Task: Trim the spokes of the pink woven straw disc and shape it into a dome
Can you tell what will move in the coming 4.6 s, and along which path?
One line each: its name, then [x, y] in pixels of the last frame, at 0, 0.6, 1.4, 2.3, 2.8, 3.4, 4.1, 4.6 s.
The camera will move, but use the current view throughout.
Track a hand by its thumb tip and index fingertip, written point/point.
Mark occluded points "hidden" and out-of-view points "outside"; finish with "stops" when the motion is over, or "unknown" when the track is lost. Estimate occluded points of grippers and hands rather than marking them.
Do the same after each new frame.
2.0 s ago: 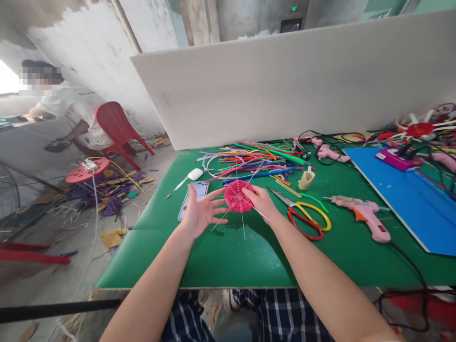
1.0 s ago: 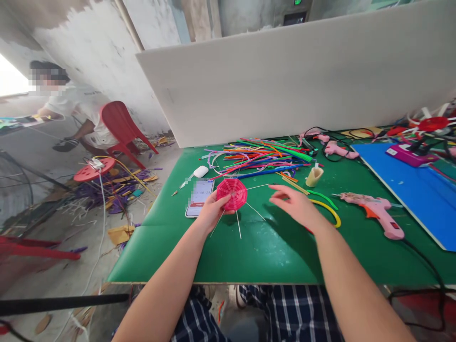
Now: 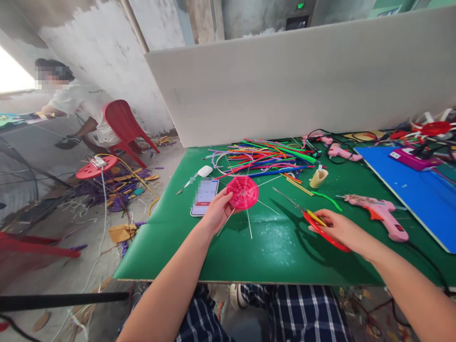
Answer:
pink woven straw disc with white spokes: [242, 193] [246, 197] [221, 186] [222, 190] [215, 189] [230, 197] stops
scissors with red and yellow handles: [305, 213] [288, 183] [276, 176] [260, 190] [262, 190] [267, 197] stops
left hand: [234, 194]/[238, 185] [240, 194]/[242, 187] [224, 186]/[224, 185] [225, 192]/[225, 195] [220, 190]/[218, 187] [233, 196]/[233, 189] [235, 200]/[235, 199] [236, 198]/[237, 196]
right hand: [308, 227]/[311, 222] [264, 193]/[266, 192] [261, 189]/[264, 178] [254, 195]/[266, 195] [255, 194]/[265, 193] [258, 204]/[270, 200] stops

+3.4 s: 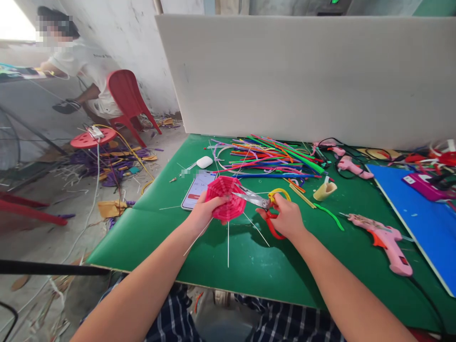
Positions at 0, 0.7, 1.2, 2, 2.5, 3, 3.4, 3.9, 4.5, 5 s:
left hand: [231, 198]/[232, 190] [233, 202]/[232, 201] [233, 200]/[235, 198] [232, 202]/[232, 199] [232, 201]/[232, 198] stops
right hand: [256, 210]/[270, 208] [259, 208]/[270, 209] [260, 209]/[270, 209] [258, 210]/[270, 208] [255, 214]/[262, 199] stops

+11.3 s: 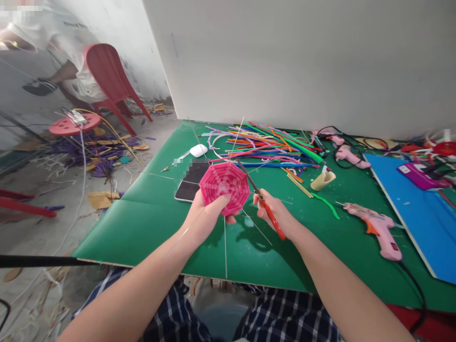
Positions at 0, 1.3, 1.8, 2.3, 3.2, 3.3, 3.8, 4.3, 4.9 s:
scissors with red and yellow handles: [260, 198] [262, 198] [264, 200] [267, 203] [269, 200] [269, 198] [280, 190] stops
left hand: [230, 195]/[232, 194] [234, 198]/[236, 198] [236, 201]/[238, 199] [232, 200]/[232, 200] [227, 202]/[229, 212] [227, 200]/[229, 209] [230, 202]/[236, 195] [232, 194]/[234, 191] [230, 192]/[232, 188]
right hand: [250, 207]/[256, 205] [251, 209]/[261, 211] [251, 203]/[263, 212] [251, 206]/[263, 210] [253, 204]/[275, 210] [253, 203]/[276, 208] [261, 197]/[274, 202] [262, 197]/[265, 198] [270, 192]/[259, 197]

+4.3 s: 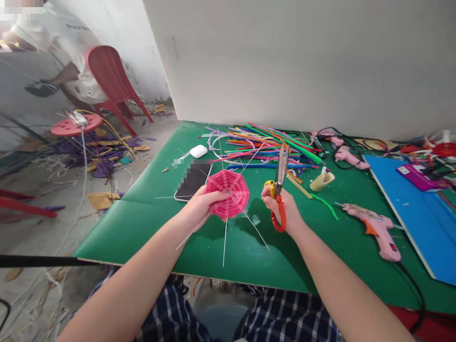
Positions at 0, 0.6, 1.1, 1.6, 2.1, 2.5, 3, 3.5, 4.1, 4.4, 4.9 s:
pink woven straw disc with white spokes: [227, 195] [226, 194] [227, 196] [217, 194] [216, 197] [211, 193] [218, 200] [221, 201] [221, 202] stops
scissors with red and yellow handles: [278, 189] [278, 190] [274, 192] [267, 201] [265, 199] [264, 197] [263, 199] [262, 203] stops
left hand: [231, 195]/[233, 192] [229, 193]/[232, 189] [230, 196]/[232, 190] [222, 195]/[224, 188] [220, 198]/[223, 188] [215, 193]/[219, 181] [223, 201]/[230, 174] [222, 203]/[229, 172] [221, 204]/[229, 174] [222, 204]/[230, 175] [225, 203]/[230, 180]
right hand: [261, 197]/[264, 198] [268, 192]/[258, 197] [266, 197]/[265, 204] [255, 213]/[265, 208] [250, 216]/[260, 203] [250, 215]/[262, 200] [249, 211]/[264, 203] [247, 215]/[260, 209] stops

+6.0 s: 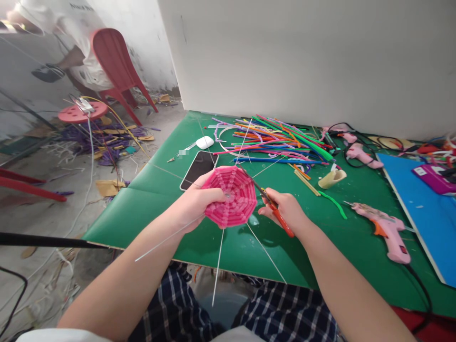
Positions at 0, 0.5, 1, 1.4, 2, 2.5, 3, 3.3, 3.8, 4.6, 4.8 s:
pink woven straw disc with white spokes: [229, 197] [229, 196] [230, 196] [229, 196] [228, 195] [231, 196] [231, 197] [228, 198] [224, 198] [236, 203] [237, 203]
scissors with red and yellow handles: [269, 199] [268, 199] [269, 199] [269, 199] [269, 199] [269, 199] [270, 200] [271, 202] [271, 202] [282, 208] [282, 208]
left hand: [232, 196]/[237, 167] [231, 196]/[238, 168] [232, 196]/[239, 169] [232, 196]/[239, 170] [228, 197]/[238, 171] [230, 197]/[239, 171] [232, 197]/[240, 172] [228, 198]/[239, 176] [225, 199]/[235, 185] [232, 206]/[249, 199] [232, 206]/[249, 199]
right hand: [257, 210]/[268, 207] [261, 208]/[267, 206] [258, 207]/[267, 206] [259, 207]/[267, 206] [259, 207]/[269, 207] [257, 202]/[269, 206] [256, 205]/[272, 209] [257, 203]/[273, 210] [263, 203]/[276, 211] [274, 211]/[287, 219] [274, 212]/[289, 220]

